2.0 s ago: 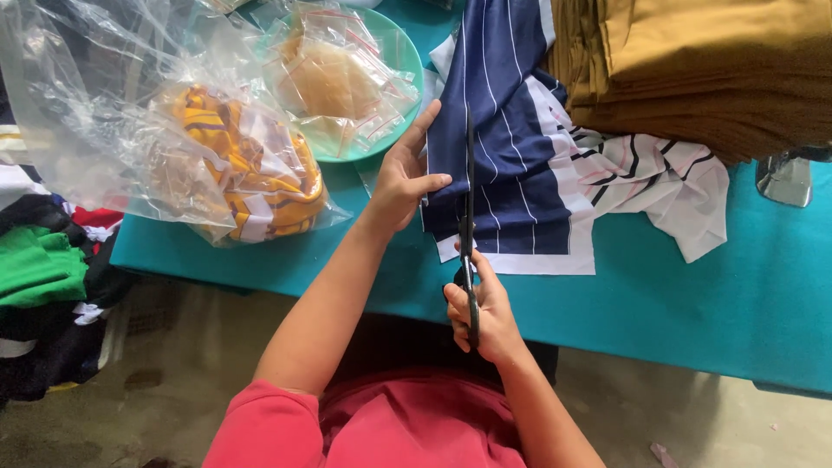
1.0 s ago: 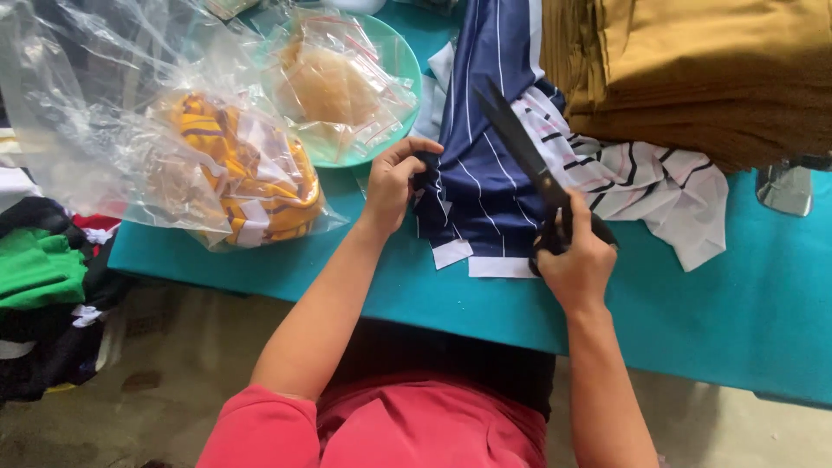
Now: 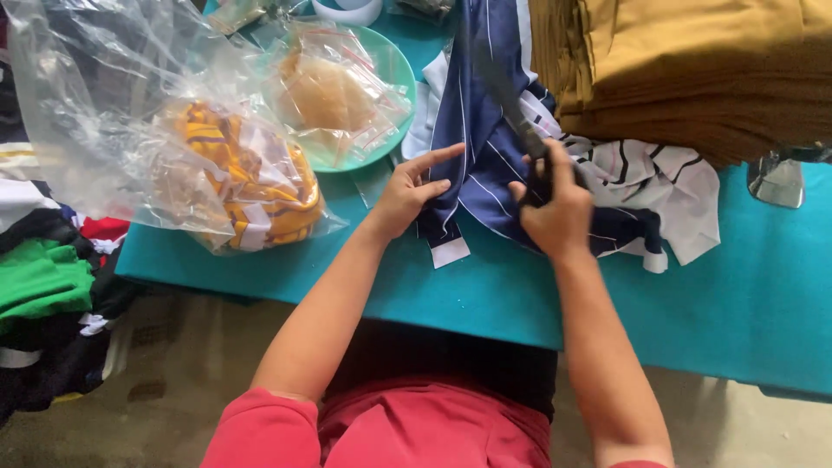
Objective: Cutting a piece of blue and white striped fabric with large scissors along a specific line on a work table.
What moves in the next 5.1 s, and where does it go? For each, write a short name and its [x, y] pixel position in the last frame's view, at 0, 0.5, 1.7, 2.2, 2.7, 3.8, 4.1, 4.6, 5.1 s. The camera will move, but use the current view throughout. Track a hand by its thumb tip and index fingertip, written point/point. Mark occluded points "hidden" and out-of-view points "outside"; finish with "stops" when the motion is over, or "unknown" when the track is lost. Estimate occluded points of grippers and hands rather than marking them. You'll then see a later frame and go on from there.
large black scissors: [523, 127] [577, 118] [578, 114] [587, 111] [599, 105] [598, 108] [587, 116] [570, 114] [545, 122]
navy fabric with white pinstripes: [487, 156] [495, 141] [501, 127] [499, 128] [490, 132] [501, 133] [502, 133] [514, 136] [504, 131]
right hand: [517, 188]/[549, 143] [552, 182]/[587, 145] [555, 181]/[595, 148] [555, 179]/[598, 144] [565, 172]/[610, 140] [556, 168]/[601, 137] [535, 175]/[588, 140] [538, 176]/[580, 140] [529, 187]/[561, 144]

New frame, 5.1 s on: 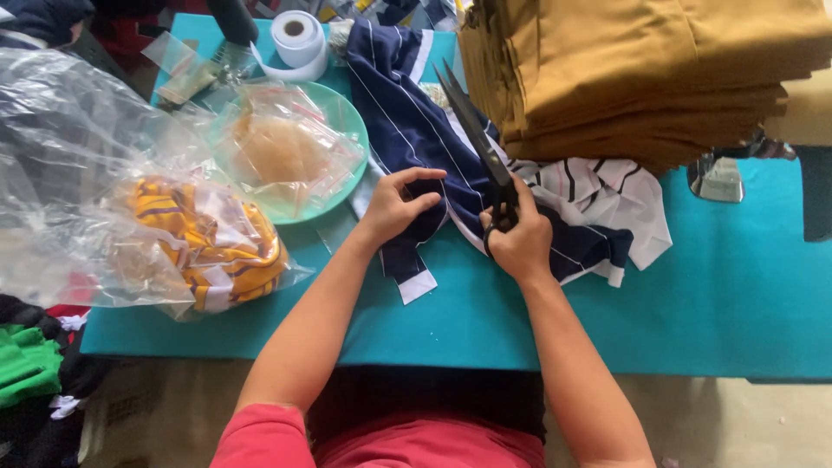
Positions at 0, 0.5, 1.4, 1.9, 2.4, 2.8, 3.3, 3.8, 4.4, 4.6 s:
large black scissors: [489, 153] [501, 213] [464, 318] [447, 278] [441, 258] [441, 258] [443, 263] [442, 265] [520, 210] [481, 158]
left hand: [439, 197]/[445, 173] [430, 201]/[438, 168] [431, 207]/[440, 175] [424, 202]/[427, 159] [426, 209]/[423, 150] [426, 211]/[424, 150] [426, 211]/[422, 148] [423, 209]/[420, 147] [425, 202]/[424, 151] [433, 226]/[433, 177]
right hand: [485, 215]/[507, 172] [492, 276]/[495, 237] [476, 378]/[462, 335] [462, 330]/[444, 295] [454, 318]/[437, 286] [451, 319]/[438, 286] [443, 321]/[441, 283] [440, 324]/[441, 285] [502, 282]/[530, 219] [466, 227]/[494, 170]

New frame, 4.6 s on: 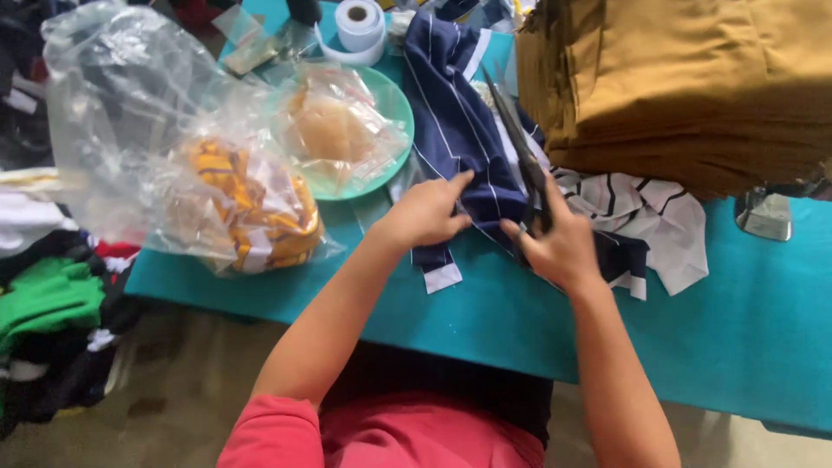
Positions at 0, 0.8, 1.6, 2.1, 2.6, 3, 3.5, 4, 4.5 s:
large black scissors: [525, 159] [481, 147] [493, 152] [561, 123] [541, 126] [550, 126] [536, 129] [532, 130] [548, 141]
navy fabric with white pinstripes: [484, 175] [467, 178] [474, 177] [488, 160] [480, 160] [507, 153] [500, 159] [498, 157] [501, 165]
left hand: [465, 220]/[472, 172] [284, 189]/[237, 211] [444, 200]/[411, 231] [462, 146]/[439, 160] [455, 75]/[457, 64] [479, 99]/[463, 89] [463, 139]/[460, 122] [463, 157]/[477, 142] [465, 173]/[481, 154]
right hand: [500, 225]/[536, 172] [488, 207]/[506, 150] [498, 216]/[515, 157] [539, 198]/[573, 142] [515, 190]/[560, 141] [516, 183]/[563, 142] [519, 197]/[555, 142] [515, 197]/[558, 148] [532, 209]/[570, 162]

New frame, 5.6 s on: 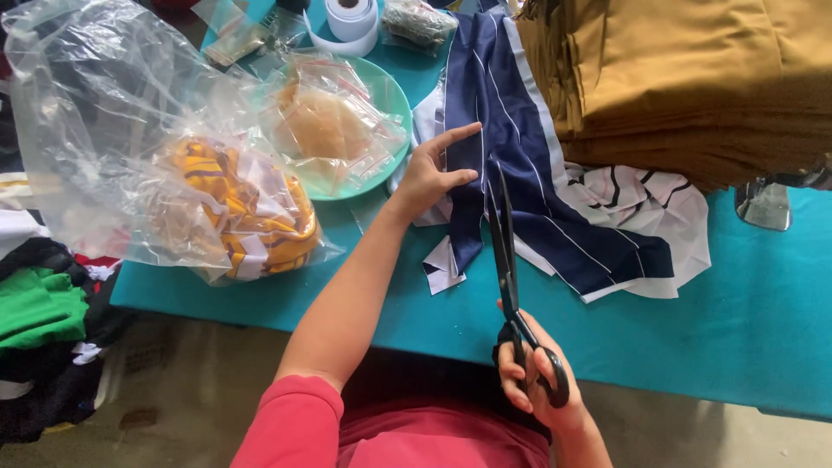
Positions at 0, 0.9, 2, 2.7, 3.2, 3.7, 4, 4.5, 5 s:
large black scissors: [508, 296] [488, 226] [487, 218] [484, 216] [478, 222] [487, 221] stops
left hand: [477, 174]/[480, 127] [477, 179]/[466, 114] [478, 182]/[468, 113] [476, 180]/[465, 112] [467, 160]/[468, 114] [476, 186]/[466, 109] [475, 189]/[467, 110] [477, 190]/[469, 113] [475, 181]/[467, 112]
right hand: [537, 352]/[498, 307] [495, 274]/[476, 237] [482, 268]/[479, 236] [473, 267]/[478, 234] [472, 275]/[476, 239] [486, 274]/[481, 240] [484, 273]/[479, 239] [475, 271]/[481, 240] [470, 273]/[478, 239]

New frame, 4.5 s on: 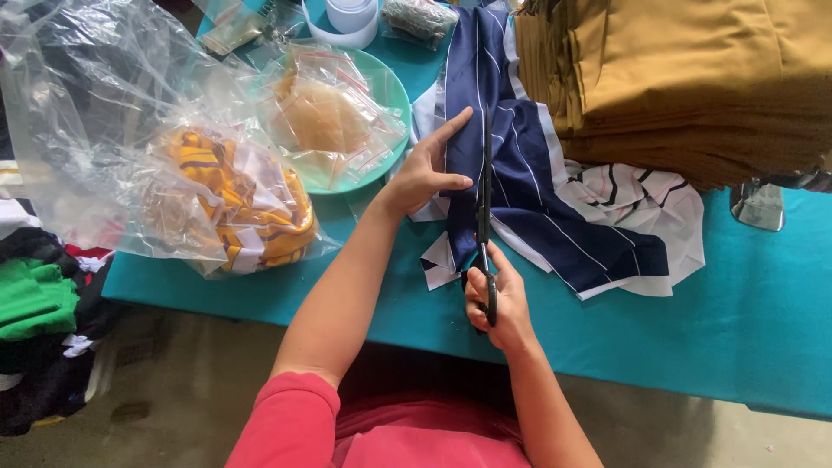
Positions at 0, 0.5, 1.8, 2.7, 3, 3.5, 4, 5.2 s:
large black scissors: [485, 218] [482, 218] [483, 206] [480, 206] [480, 206] [504, 228] [578, 173] [548, 124]
left hand: [475, 186]/[467, 109] [473, 177]/[465, 108] [479, 175]/[459, 96] [476, 174]/[458, 96] [475, 175]/[456, 96] [438, 128]/[441, 99] [458, 149]/[477, 126] [484, 175]/[500, 135]
right hand: [472, 268]/[478, 236] [466, 269]/[475, 236] [473, 257]/[470, 226] [463, 261]/[471, 227] [462, 260]/[469, 225] [491, 294]/[510, 243] [553, 242]/[595, 201] [536, 190]/[571, 145]

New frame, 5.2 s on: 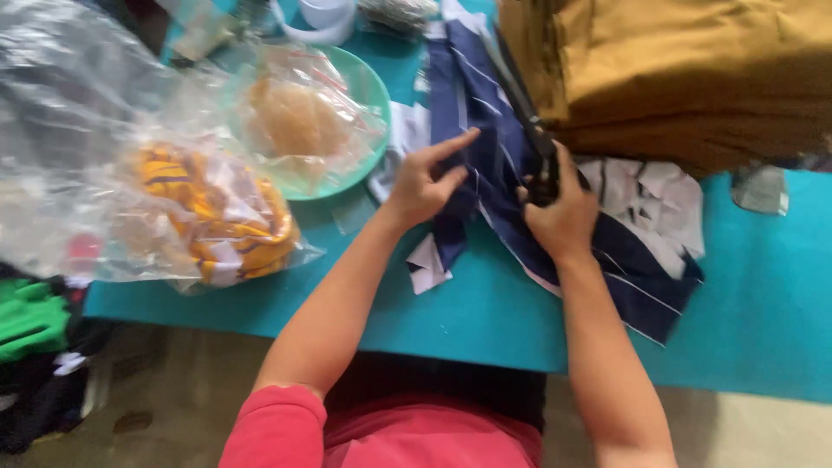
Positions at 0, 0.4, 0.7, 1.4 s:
large black scissors: [530, 120] [552, 122] [556, 122] [581, 171]
left hand: [465, 177]/[478, 135] [475, 155]/[443, 102] [443, 149]/[426, 98] [459, 157]/[454, 107]
right hand: [522, 189]/[555, 142] [534, 190]/[571, 144] [535, 189]/[572, 144] [522, 209]/[580, 180]

